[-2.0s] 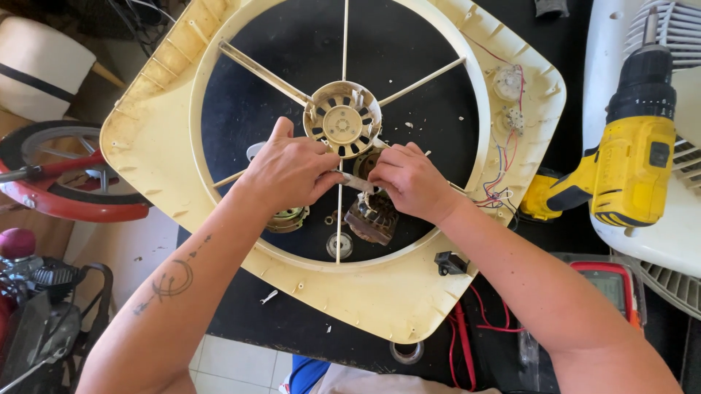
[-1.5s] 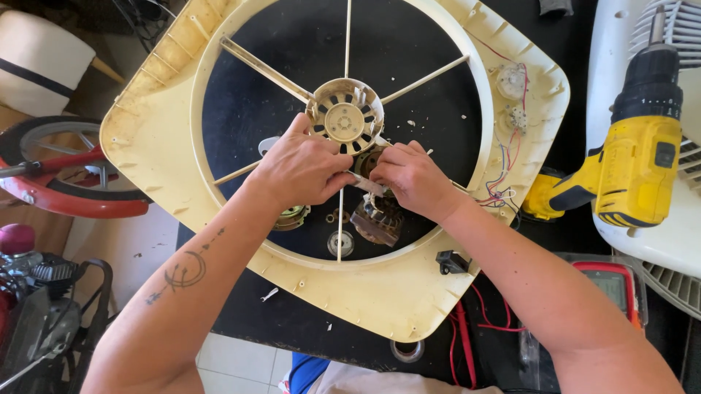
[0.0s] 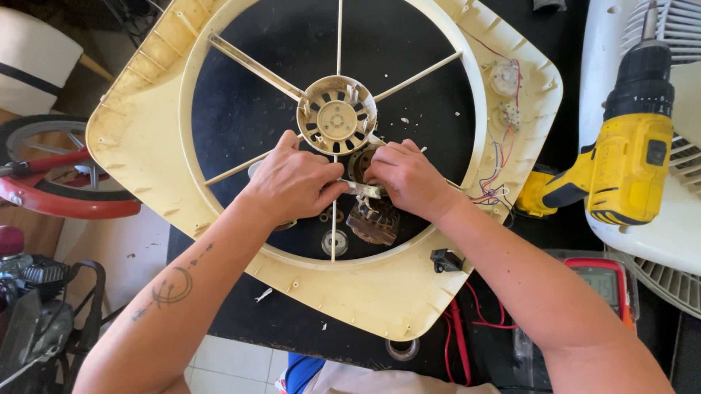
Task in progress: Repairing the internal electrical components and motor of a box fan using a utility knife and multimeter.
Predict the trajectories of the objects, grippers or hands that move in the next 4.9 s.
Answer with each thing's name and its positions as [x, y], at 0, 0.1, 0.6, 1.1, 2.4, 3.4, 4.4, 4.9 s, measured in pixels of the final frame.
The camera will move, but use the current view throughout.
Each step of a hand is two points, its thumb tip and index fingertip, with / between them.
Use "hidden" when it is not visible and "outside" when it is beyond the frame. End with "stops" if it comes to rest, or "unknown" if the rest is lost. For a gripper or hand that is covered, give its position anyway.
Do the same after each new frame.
silver utility knife: [318, 182] [313, 187] [253, 224] [256, 351] [292, 329] stops
left hand: [345, 186]/[324, 186] [340, 188]/[318, 188] [272, 233]/[248, 229] [270, 357]/[280, 327] [336, 225]/[331, 229] [363, 181]/[368, 191] stops

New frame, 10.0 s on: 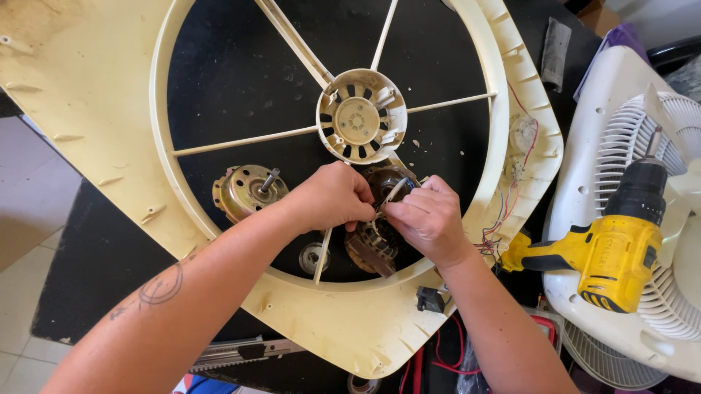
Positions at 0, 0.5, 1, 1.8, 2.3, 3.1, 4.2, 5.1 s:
right hand: [381, 204]/[384, 210] [384, 213]/[386, 213] [381, 205]/[379, 209] [384, 205]/[384, 203] [385, 208]/[381, 203] [382, 207]/[381, 206] [376, 211]/[376, 208] [372, 217]/[372, 210]

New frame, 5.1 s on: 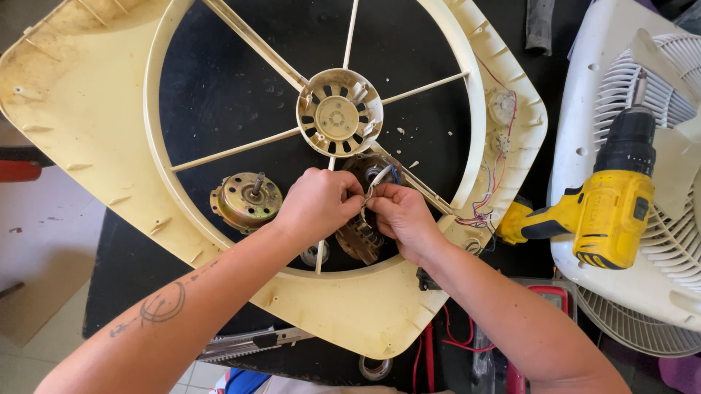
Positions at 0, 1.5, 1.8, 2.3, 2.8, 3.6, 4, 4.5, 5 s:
left hand: [358, 197]/[357, 199] [358, 196]/[356, 200] [359, 193]/[355, 198] [358, 194]/[357, 197] [350, 195]/[354, 195] [354, 196]/[354, 198] [350, 202]/[356, 198] [353, 200]/[356, 199] [336, 238]/[330, 242]

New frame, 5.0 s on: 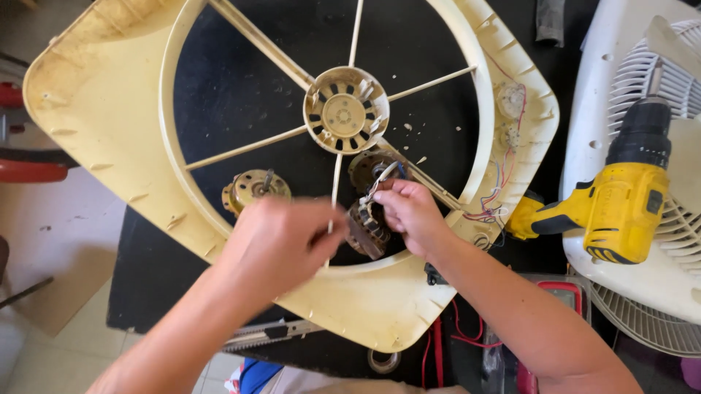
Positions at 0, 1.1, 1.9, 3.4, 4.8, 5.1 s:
silver utility knife: [269, 333] [261, 364] [323, 244] [335, 232] [348, 227] [349, 226]
left hand: [341, 233]/[335, 238] [264, 373]/[271, 342] [340, 242]/[340, 222] [350, 233]/[338, 228] [358, 234]/[349, 246] [359, 231]/[351, 245]
right hand: [374, 195]/[373, 194] [377, 191]/[379, 193] [377, 190]/[376, 187] [379, 185]/[377, 185] stops

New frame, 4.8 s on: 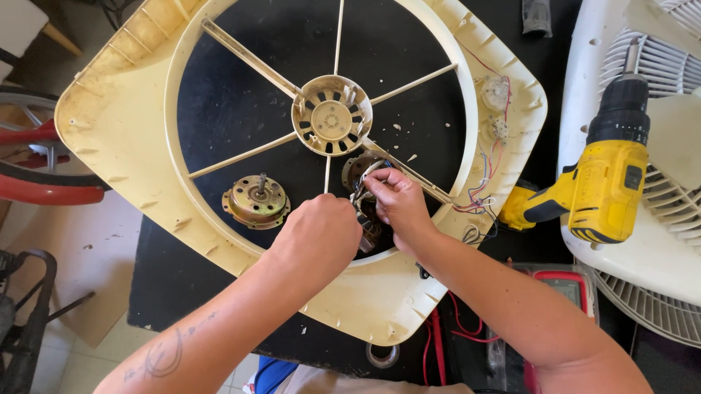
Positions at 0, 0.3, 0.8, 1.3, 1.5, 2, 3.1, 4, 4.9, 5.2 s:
silver utility knife: [334, 222] [335, 221] [338, 219] [338, 218] [337, 217] [320, 215] [337, 227] stops
left hand: [345, 229]/[338, 241] [345, 226]/[340, 239] [346, 226]/[342, 235] [345, 225]/[342, 231] [346, 224]/[342, 229] [327, 227]/[324, 237] [337, 234]/[332, 237] [339, 233]/[337, 237] [340, 239]/[339, 241] [339, 230]/[339, 234]

